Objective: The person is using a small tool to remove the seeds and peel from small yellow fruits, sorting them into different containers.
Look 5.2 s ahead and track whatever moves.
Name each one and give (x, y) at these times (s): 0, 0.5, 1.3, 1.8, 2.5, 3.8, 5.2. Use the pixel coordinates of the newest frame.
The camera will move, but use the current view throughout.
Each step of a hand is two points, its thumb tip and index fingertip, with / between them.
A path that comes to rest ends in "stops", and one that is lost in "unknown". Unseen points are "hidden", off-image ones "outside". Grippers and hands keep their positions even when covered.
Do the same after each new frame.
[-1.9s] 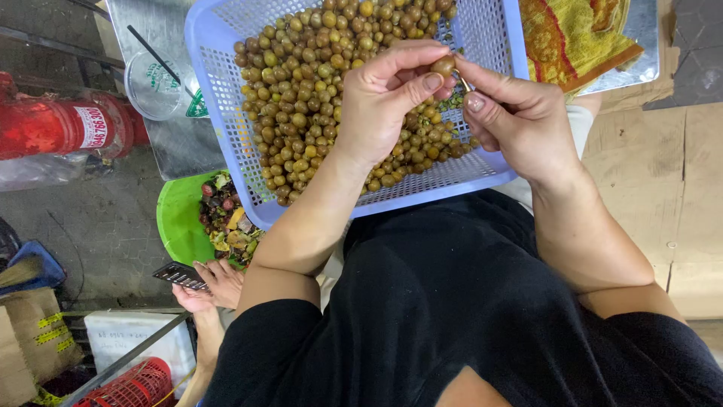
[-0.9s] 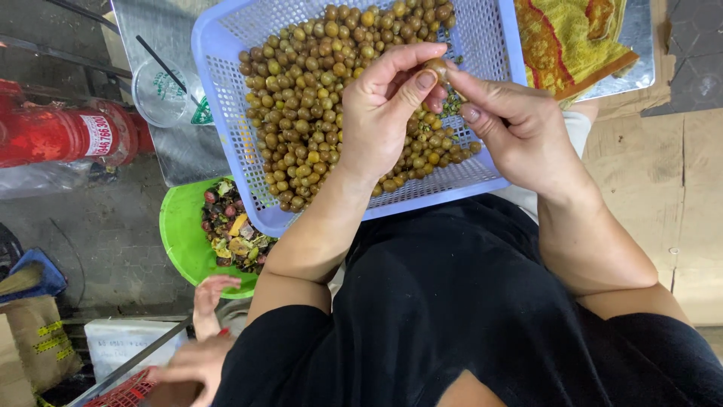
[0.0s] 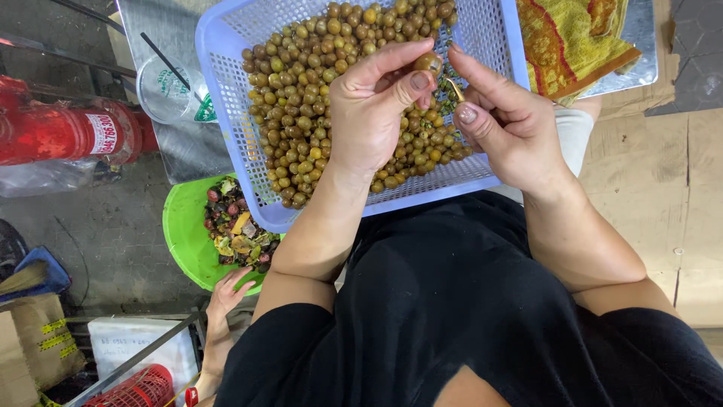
small metal pitting tool: (458, 93) (453, 95) (470, 82) (492, 73) (494, 65) (457, 95) (477, 75)
small yellow fruit: hidden hidden hidden hidden hidden (430, 66) (445, 73)
left hand: (426, 80)/(425, 50) (424, 80)/(423, 50) (440, 79)/(437, 56) (448, 74)/(446, 74) (466, 114)/(466, 103) (422, 72)/(433, 55) (432, 76)/(443, 62)
right hand: (459, 113)/(458, 54) (454, 116)/(454, 56) (468, 96)/(470, 48) (494, 86)/(490, 52) (493, 82)/(494, 42) (462, 113)/(455, 56) (478, 96)/(475, 52)

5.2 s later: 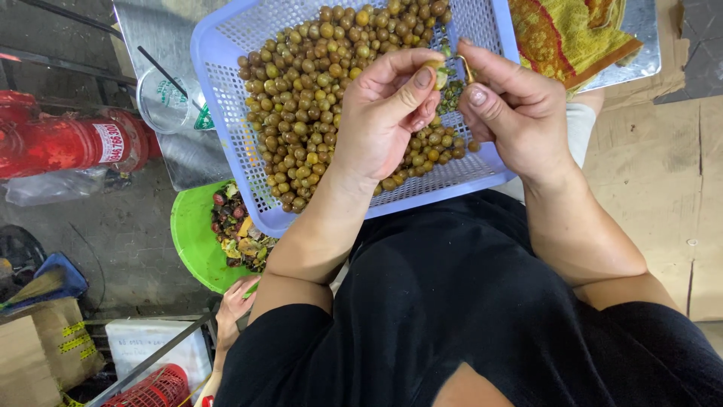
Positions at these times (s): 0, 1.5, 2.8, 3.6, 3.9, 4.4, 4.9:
small metal pitting tool: (469, 75) (487, 84) (446, 92) (448, 89) (446, 88) (445, 96) (435, 92)
left hand: (423, 78)/(434, 63) (423, 61)/(421, 62) (413, 83)/(418, 56) (423, 77)/(422, 59) (423, 73)/(424, 53) (399, 68)/(416, 55) (407, 64)/(419, 56)
right hand: (471, 96)/(466, 52) (474, 96)/(463, 74) (453, 109)/(439, 69) (453, 104)/(445, 59) (448, 107)/(440, 64) (448, 117)/(441, 54) (437, 112)/(436, 45)

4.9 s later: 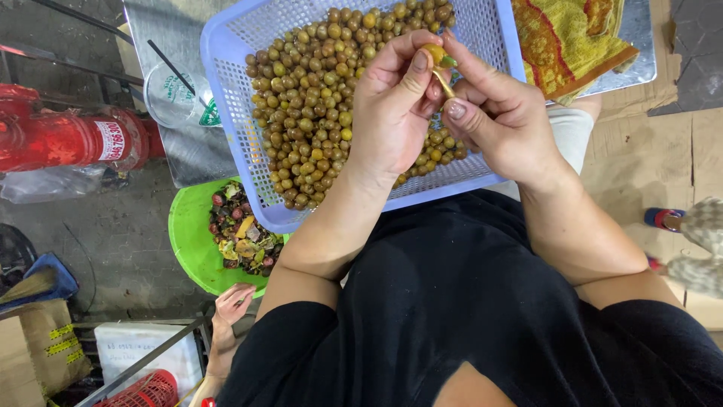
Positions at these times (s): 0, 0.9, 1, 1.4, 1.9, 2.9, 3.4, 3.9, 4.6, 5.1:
small metal pitting tool: (446, 88) (476, 70) (482, 65) (501, 52) (472, 74) (454, 83) (479, 61) (489, 63) (475, 71) (466, 75)
small yellow fruit: hidden hidden hidden hidden (453, 53) (439, 49) (455, 54) hidden hidden hidden
right hand: (448, 108)/(450, 41) (483, 86)/(484, 33) (485, 84)/(488, 33) (503, 65)/(497, 34) (477, 88)/(468, 52) (457, 102)/(458, 39) (478, 81)/(482, 38) (492, 76)/(491, 38) (479, 90)/(473, 54) (474, 91)/(461, 52)

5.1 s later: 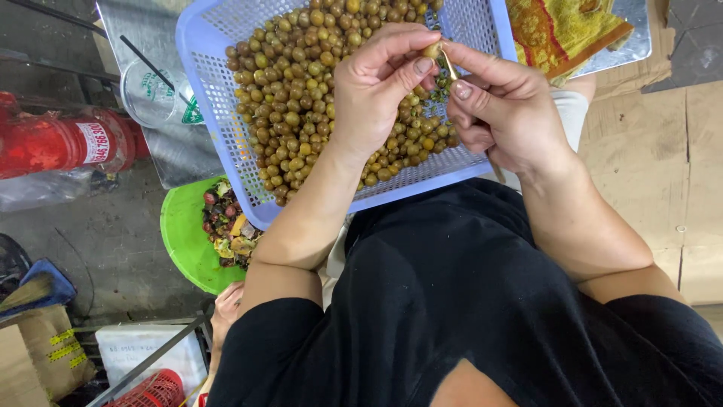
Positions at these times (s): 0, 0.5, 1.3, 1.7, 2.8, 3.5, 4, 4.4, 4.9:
small metal pitting tool: (452, 70) (453, 74) (479, 56) (481, 51) (450, 75) (465, 73) (446, 90) (443, 90) (463, 68)
left hand: (427, 66)/(432, 40) (416, 58)/(423, 44) (442, 87)/(448, 90) (453, 125)/(447, 122) (434, 73)/(425, 39) (407, 64)/(419, 46) (405, 59)/(416, 44) (418, 61)/(425, 50) (418, 59)/(421, 23)
right hand: (461, 87)/(447, 47) (458, 95)/(445, 46) (481, 70)/(480, 23) (482, 66)/(479, 30) (453, 91)/(447, 48) (468, 94)/(459, 37) (453, 112)/(446, 44) (448, 112)/(443, 42) (467, 88)/(465, 23)

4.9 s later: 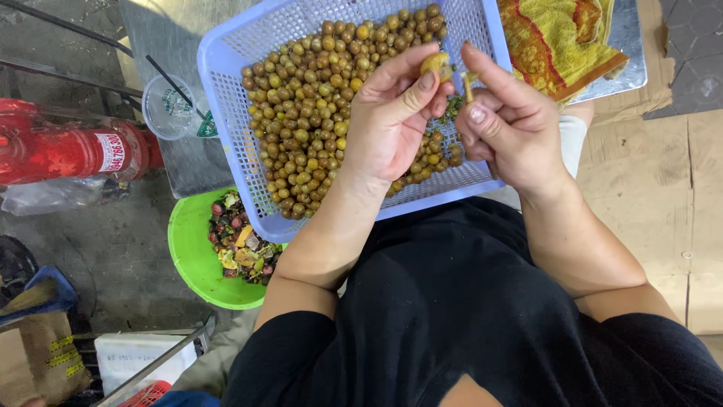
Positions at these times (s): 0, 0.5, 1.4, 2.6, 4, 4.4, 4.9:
small metal pitting tool: (468, 92) (451, 112) (468, 103) (464, 106) (462, 99) (456, 106) (458, 104)
small yellow fruit: (436, 67) (434, 77) (445, 75) (445, 92) hidden hidden hidden
left hand: (426, 82)/(429, 50) (424, 85)/(425, 67) (440, 89)/(440, 61) (451, 106)/(444, 51) (435, 93)/(441, 65) (437, 104)/(432, 76) (441, 103)/(443, 82)
right hand: (471, 110)/(470, 51) (458, 134)/(456, 69) (473, 121)/(471, 63) (468, 120)/(462, 85) (470, 117)/(458, 78) (465, 125)/(455, 83) (467, 118)/(454, 84)

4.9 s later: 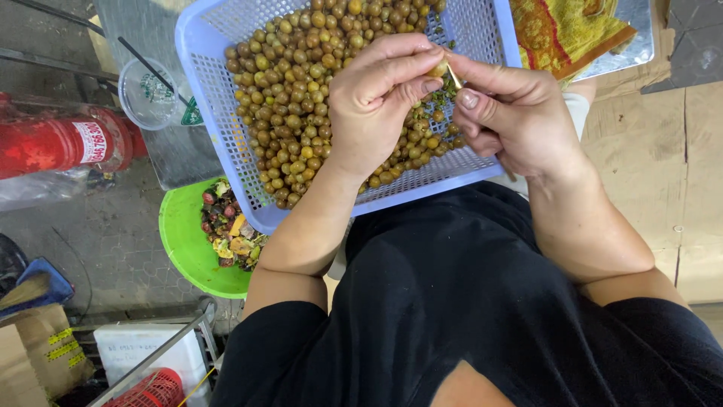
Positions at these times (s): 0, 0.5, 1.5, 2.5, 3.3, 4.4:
small metal pitting tool: (455, 79) (469, 76) (483, 60) (464, 67) (466, 67) (456, 88)
small yellow fruit: (437, 67) (420, 53) hidden hidden hidden hidden
small yellow fruit: hidden hidden hidden (430, 45) (447, 48) (439, 56)
left hand: (437, 79)/(439, 56) (414, 62)/(418, 40) (420, 12)/(409, 12) (424, 61)/(428, 28) (442, 61)/(445, 35) (429, 65)/(433, 53)
right hand: (465, 95)/(451, 57) (474, 100)/(463, 39) (483, 77)/(482, 44) (470, 88)/(460, 46) (467, 86)/(463, 44) (459, 112)/(457, 35)

